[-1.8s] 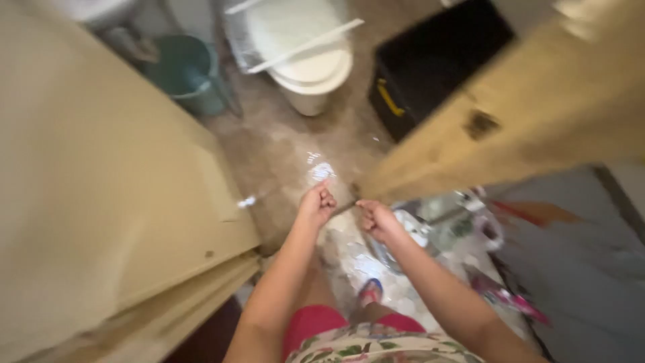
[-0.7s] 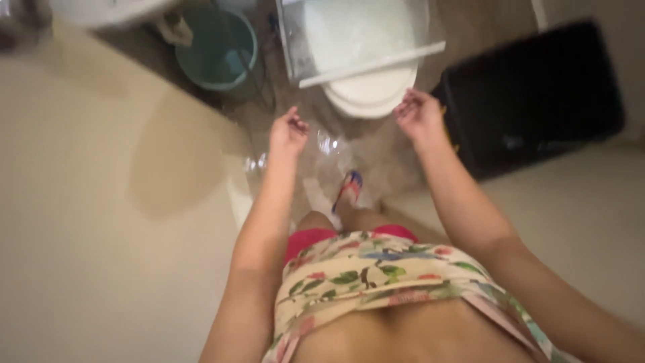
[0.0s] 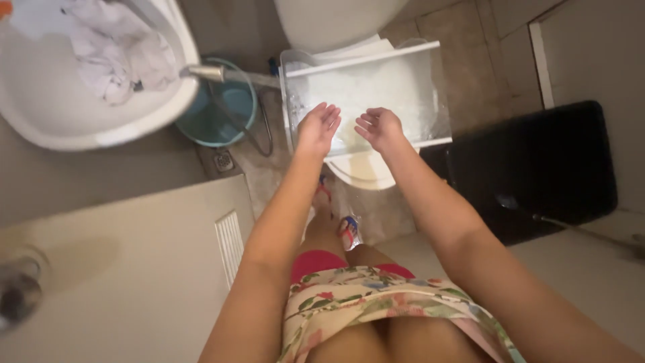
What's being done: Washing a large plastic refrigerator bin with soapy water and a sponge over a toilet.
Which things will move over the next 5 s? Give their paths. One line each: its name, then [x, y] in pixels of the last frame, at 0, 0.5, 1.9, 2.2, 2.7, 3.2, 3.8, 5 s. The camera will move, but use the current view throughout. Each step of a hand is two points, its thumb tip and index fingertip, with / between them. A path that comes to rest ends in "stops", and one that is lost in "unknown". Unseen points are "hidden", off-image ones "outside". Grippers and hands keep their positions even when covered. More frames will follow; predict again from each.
glass refrigerator shelf with white trim: [367, 101] [367, 101] [367, 101] [367, 101] [350, 98] [374, 105] [385, 111] [316, 113]
yellow-green sponge: hidden hidden outside [411, 85] [430, 122] [458, 129] [478, 135] [378, 104]
left hand: [323, 109]/[326, 104] [295, 63]/[305, 74] [303, 90]/[303, 90] [303, 100]/[306, 97] [309, 137]/[312, 135] [304, 147]/[306, 144] [302, 156]/[304, 165] [287, 165]/[278, 135]
right hand: [372, 111]/[366, 110] [339, 65]/[330, 67] outside [407, 80]/[410, 72] [418, 115]/[432, 112] [447, 120]/[449, 114] [465, 131]/[454, 114] [384, 107]/[385, 96]

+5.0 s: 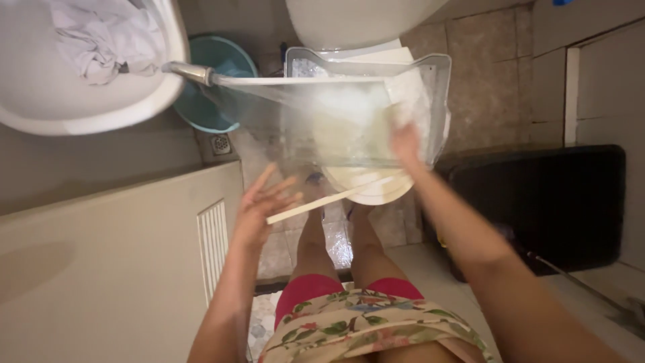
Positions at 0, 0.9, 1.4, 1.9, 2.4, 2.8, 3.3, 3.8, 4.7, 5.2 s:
glass refrigerator shelf with white trim: [321, 136] [391, 99] [400, 96] [394, 83] [389, 93] [389, 100] [409, 77] [408, 61] [434, 79] [425, 149]
yellow-green sponge: [389, 126] [342, 53] outside [379, 59] [358, 62] [341, 128] [353, 114] [371, 127] [361, 166] [358, 144]
left hand: [280, 203]/[274, 165] [329, 175]/[336, 130] [341, 167]/[344, 127] [346, 166]/[346, 111] [323, 120]/[335, 101] [324, 121]/[336, 100] [350, 130]/[345, 101] [335, 161]/[339, 97] [354, 142]/[351, 101] [343, 133]/[363, 123]
right hand: [395, 130]/[397, 119] [332, 61]/[354, 18] outside [371, 71]/[389, 43] [358, 79]/[363, 52] [354, 147]/[355, 115] [353, 134]/[359, 104] [373, 116]/[379, 113] [367, 159]/[371, 156] [363, 164]/[366, 127]

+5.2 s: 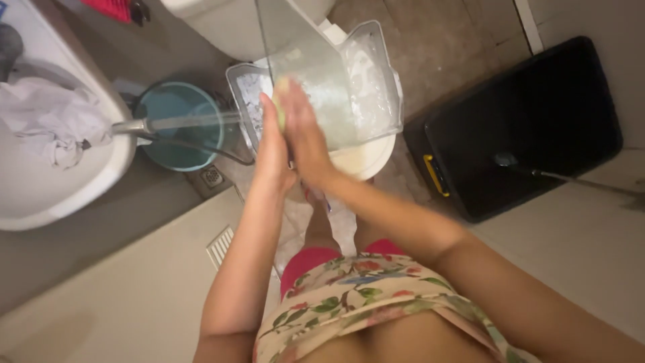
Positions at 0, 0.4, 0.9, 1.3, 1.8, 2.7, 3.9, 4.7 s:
glass refrigerator shelf with white trim: [307, 81] [302, 79] [312, 86] [302, 96] [308, 101] [316, 88] [324, 79] [329, 59]
yellow-green sponge: [280, 106] [309, 106] [332, 147] [355, 142] [394, 105] [407, 5] outside outside
left hand: [262, 99]/[288, 86] [302, 137]/[278, 94] [328, 145]/[307, 92] [284, 76]/[240, 49] [242, 86]/[223, 54] [248, 91]/[252, 86] [254, 81]/[261, 74] [298, 57]/[295, 60]
right hand: [289, 122]/[284, 87] [314, 107]/[311, 89] [331, 163]/[328, 122] [349, 145]/[333, 126] [366, 114]/[364, 100] outside outside outside

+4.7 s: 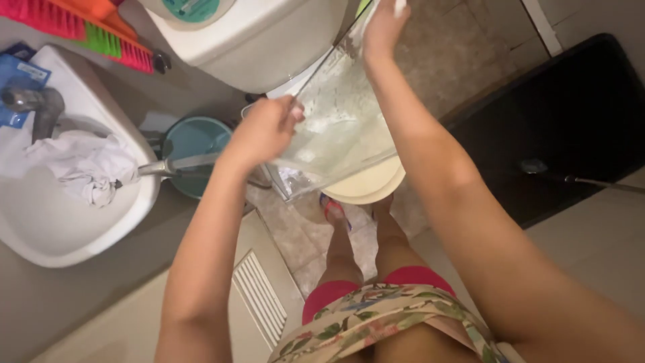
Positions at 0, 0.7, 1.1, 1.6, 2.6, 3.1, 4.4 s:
glass refrigerator shelf with white trim: [333, 106] [291, 148] [286, 139] [273, 147] [287, 159] [288, 157] [257, 174]
yellow-green sponge: [364, 10] [253, 61] [330, 128] [283, 113] [272, 220] [309, 175] [238, 179]
left hand: [299, 113]/[296, 116] [259, 167]/[263, 177] [254, 174]/[262, 175] [245, 182]/[240, 159] [258, 181]/[259, 169] [250, 188]/[255, 184] [242, 243]/[246, 205]
right hand: outside [255, 34]/[257, 45] [323, 130]/[331, 132] [286, 122]/[287, 105] [276, 228]/[261, 213] [307, 179]/[309, 159] [251, 191]/[239, 159]

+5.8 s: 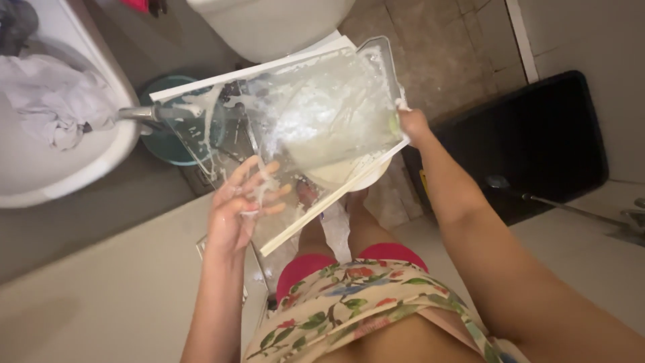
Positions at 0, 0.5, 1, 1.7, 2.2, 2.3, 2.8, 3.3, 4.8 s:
glass refrigerator shelf with white trim: [287, 131] [293, 136] [303, 127] [310, 156] [292, 139] [296, 144] [326, 135] [340, 126] [313, 124]
yellow-green sponge: [397, 123] [334, 169] [370, 144] [322, 77] [293, 142] [341, 105] [428, 94] [466, 94] [338, 157]
left hand: [253, 207]/[257, 158] [265, 201]/[266, 157] [266, 199]/[269, 152] [265, 225]/[276, 174] [262, 209]/[269, 161] [261, 216]/[270, 166] [223, 174]/[258, 169] [207, 158]/[237, 170] [257, 183]/[248, 134]
right hand: [397, 109]/[402, 118] [337, 177]/[324, 165] [367, 158]/[366, 142] [318, 91]/[314, 61] [289, 175]/[285, 163] [337, 126]/[341, 100] [432, 71]/[431, 82] [445, 77]/[437, 79] [336, 181]/[336, 156]

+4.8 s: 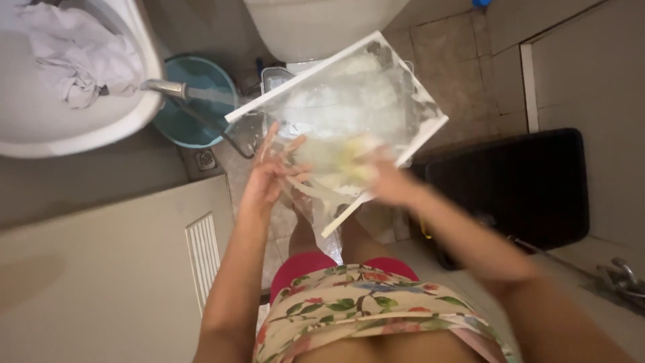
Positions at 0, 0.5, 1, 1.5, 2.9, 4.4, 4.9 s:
glass refrigerator shelf with white trim: [343, 123] [337, 137] [277, 119] [164, 129] [58, 85] [54, 90] [64, 120]
yellow-green sponge: [357, 159] [422, 67] [408, 83] [293, 76] [173, 56] [174, 54] [173, 74]
left hand: [280, 170]/[277, 122] [264, 187]/[267, 129] [156, 111]/[154, 108] outside outside [73, 159]/[83, 154] [78, 197]/[91, 187]
right hand: [352, 182]/[354, 158] [407, 71]/[427, 74] [400, 64]/[394, 72] [276, 61]/[275, 63] [161, 37]/[156, 41] [156, 31]/[156, 36] [153, 61]/[153, 57]

